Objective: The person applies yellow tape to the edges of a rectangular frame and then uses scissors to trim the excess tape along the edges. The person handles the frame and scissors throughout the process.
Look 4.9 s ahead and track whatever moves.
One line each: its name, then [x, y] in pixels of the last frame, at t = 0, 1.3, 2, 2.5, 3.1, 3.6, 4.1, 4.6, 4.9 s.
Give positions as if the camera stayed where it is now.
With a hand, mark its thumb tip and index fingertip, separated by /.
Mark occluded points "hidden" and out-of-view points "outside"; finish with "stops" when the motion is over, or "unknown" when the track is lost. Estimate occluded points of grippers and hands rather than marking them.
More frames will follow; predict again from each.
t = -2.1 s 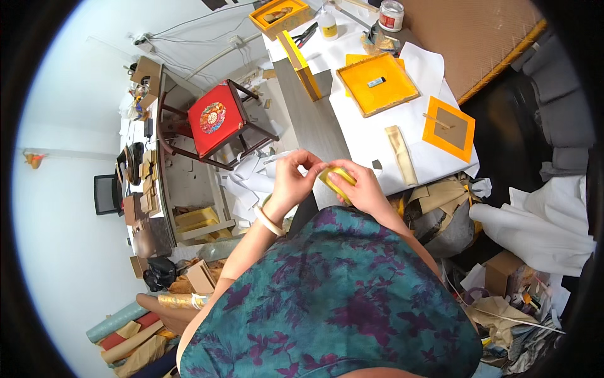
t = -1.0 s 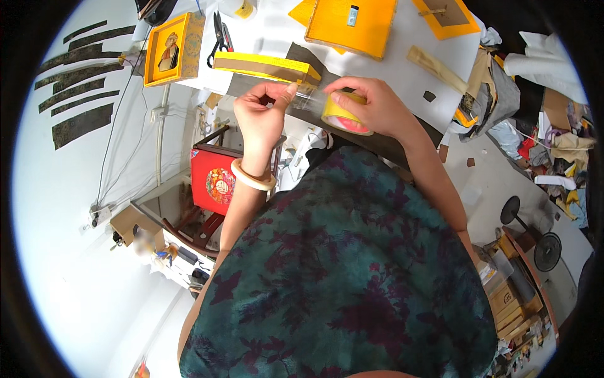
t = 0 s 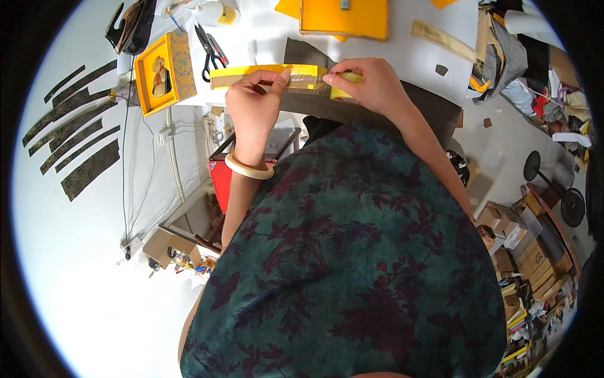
left hand: [287, 74]/[281, 78] [285, 76]/[278, 80] [285, 78]/[278, 80] [286, 76]/[278, 80] [287, 77]/[278, 82] [287, 76]/[278, 80] [287, 76]/[278, 80] [284, 75]/[268, 79] [286, 64]/[270, 51]

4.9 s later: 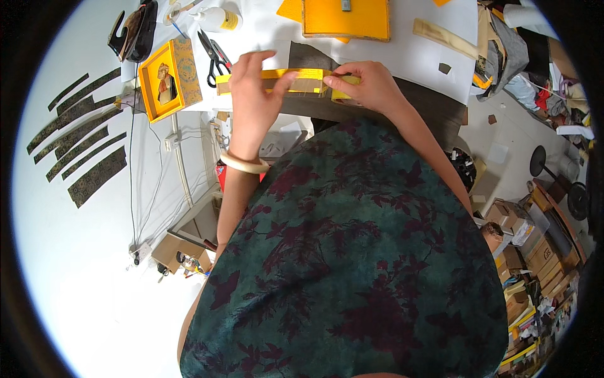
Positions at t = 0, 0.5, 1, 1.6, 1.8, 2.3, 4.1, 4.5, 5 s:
roll of yellowish clear tape: [347, 88] [347, 88] [346, 87] [421, 107] [462, 91] [414, 83] [400, 86] [396, 85] [394, 85]
yellow and brown rectangular frame: [272, 80] [273, 80] [275, 83] [294, 99] [274, 100] [319, 81] [323, 90] [318, 93] [317, 93]
left hand: [291, 69]/[275, 56] [292, 80]/[293, 74] [324, 90]/[314, 81] [264, 128]/[253, 118] [221, 139]/[211, 128] [253, 74]/[265, 81] [269, 83]/[278, 87] [275, 107]/[273, 104] [335, 95]/[319, 86]
right hand: [327, 83]/[336, 77] [326, 84]/[336, 79] [326, 85]/[334, 77] [400, 113]/[419, 91] [447, 88]/[471, 88] [397, 77]/[429, 79] [385, 84]/[415, 86] [380, 84]/[411, 82] [376, 86]/[405, 84]

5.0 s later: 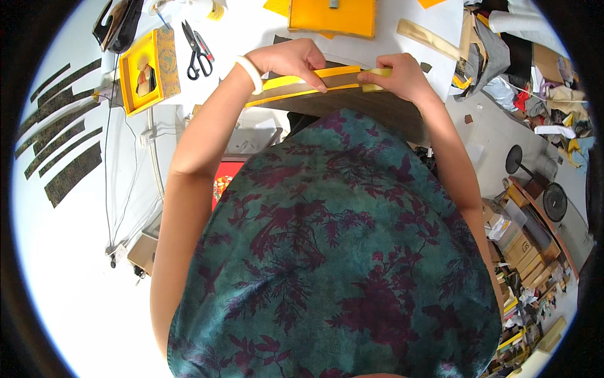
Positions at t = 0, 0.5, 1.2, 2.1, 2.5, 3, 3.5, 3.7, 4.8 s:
roll of yellowish clear tape: [377, 79] [373, 84] [414, 80] [352, 81] [386, 79] [383, 73] [382, 72] [378, 73] [363, 73]
left hand: [318, 88]/[303, 78] [348, 78]/[344, 76] [251, 95]/[245, 93] [226, 61]/[240, 87] [228, 62]/[240, 88] [228, 62]/[240, 89] [228, 63]/[239, 90] [230, 63]/[242, 86] [344, 71]/[335, 76]
right hand: [360, 80]/[388, 79] [359, 82]/[379, 82] [400, 76]/[421, 76] [337, 75]/[366, 80] [369, 75]/[403, 77] [366, 70]/[403, 71] [364, 69]/[399, 70] [361, 70]/[394, 71] [348, 68]/[374, 73]

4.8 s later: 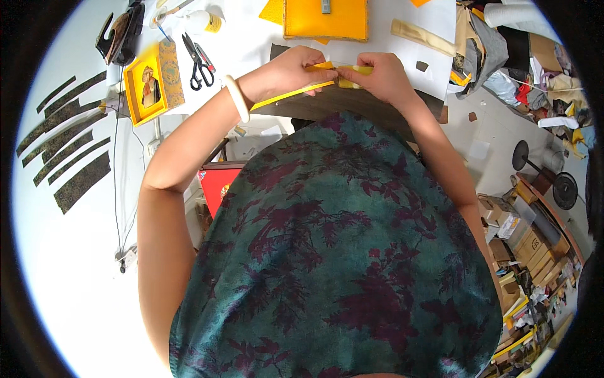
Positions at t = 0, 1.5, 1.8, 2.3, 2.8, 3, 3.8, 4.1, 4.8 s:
roll of yellowish clear tape: [355, 77] [315, 80] [386, 78] [380, 78] [374, 77] [371, 78] [365, 79] [361, 80] [366, 78]
yellow and brown rectangular frame: [288, 89] [288, 85] [293, 85] [293, 85] [293, 85] [295, 86] [291, 80] [288, 81] [304, 76]
left hand: [335, 76]/[328, 81] [255, 105]/[246, 86] [252, 105]/[245, 88] [253, 107]/[244, 89] [254, 107]/[244, 88] [257, 111]/[249, 90] [312, 78]/[302, 72] [335, 79]/[324, 72] [297, 53]/[294, 74]
right hand: [339, 73]/[366, 75] [296, 83]/[325, 76] [372, 74]/[399, 75] [366, 74]/[395, 76] [359, 72]/[390, 75] [357, 74]/[386, 74] [353, 75]/[372, 77] [349, 74]/[367, 77] [358, 66]/[368, 71]

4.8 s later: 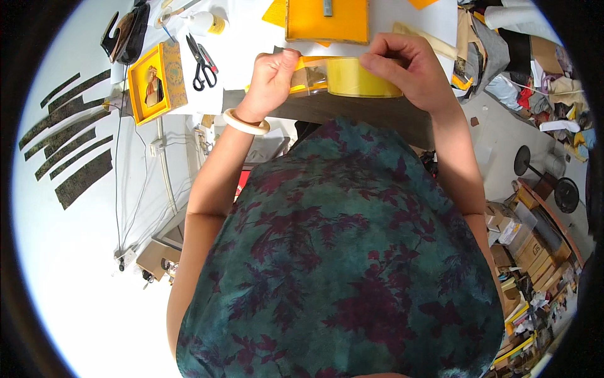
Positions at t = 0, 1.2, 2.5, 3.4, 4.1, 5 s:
roll of yellowish clear tape: [364, 77] [395, 67] [381, 68] [308, 80] [136, 115] [203, 58]
yellow and brown rectangular frame: [304, 77] [297, 84] [300, 83] [250, 118] [137, 162] [169, 106]
large black scissors: [200, 62] [200, 62] [200, 62] [200, 62] [193, 62] [229, 121]
left hand: [298, 54]/[295, 75] [228, 70]/[241, 95] [248, 77]/[253, 93] [276, 109]/[270, 108] [134, 148]/[142, 151] [178, 85]/[180, 93]
right hand: [356, 65]/[367, 71] [368, 62]/[406, 59] [362, 64]/[391, 64] [294, 37]/[297, 38] [207, 77]/[213, 62] [253, 154]/[259, 144]

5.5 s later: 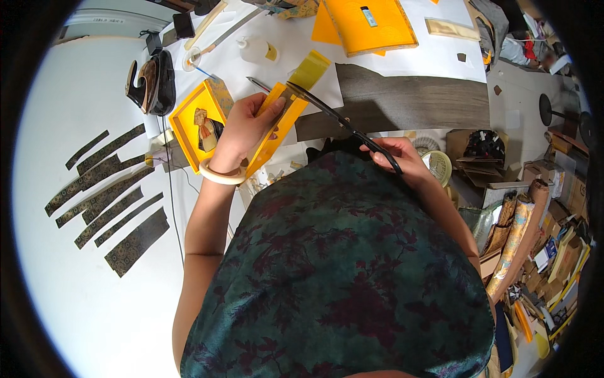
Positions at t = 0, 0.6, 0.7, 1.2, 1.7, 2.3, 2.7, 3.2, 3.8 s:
roll of yellowish clear tape: [310, 71] [315, 71] [316, 71] [316, 59] stops
yellow and brown rectangular frame: [272, 129] [279, 126] [280, 125] [285, 125] [269, 138] [252, 137] [258, 160] [251, 176] [206, 177]
large black scissors: [347, 126] [351, 122] [352, 122] [367, 105] [390, 81] [379, 72] stops
left hand: [285, 100]/[284, 113] [293, 99]/[291, 112] [293, 98]/[291, 112] [289, 98]/[289, 110] [253, 119]/[260, 123] [238, 146]/[246, 146] [259, 160]/[260, 165] [252, 187]/[252, 186] [190, 188]/[198, 185]
right hand: [372, 158]/[363, 150] [375, 153]/[366, 148] [376, 153]/[367, 148] [383, 137]/[379, 127] [400, 105]/[404, 94] [282, 64]/[280, 56] [242, 146]/[247, 146] [265, 183]/[246, 168] [201, 155]/[209, 151]

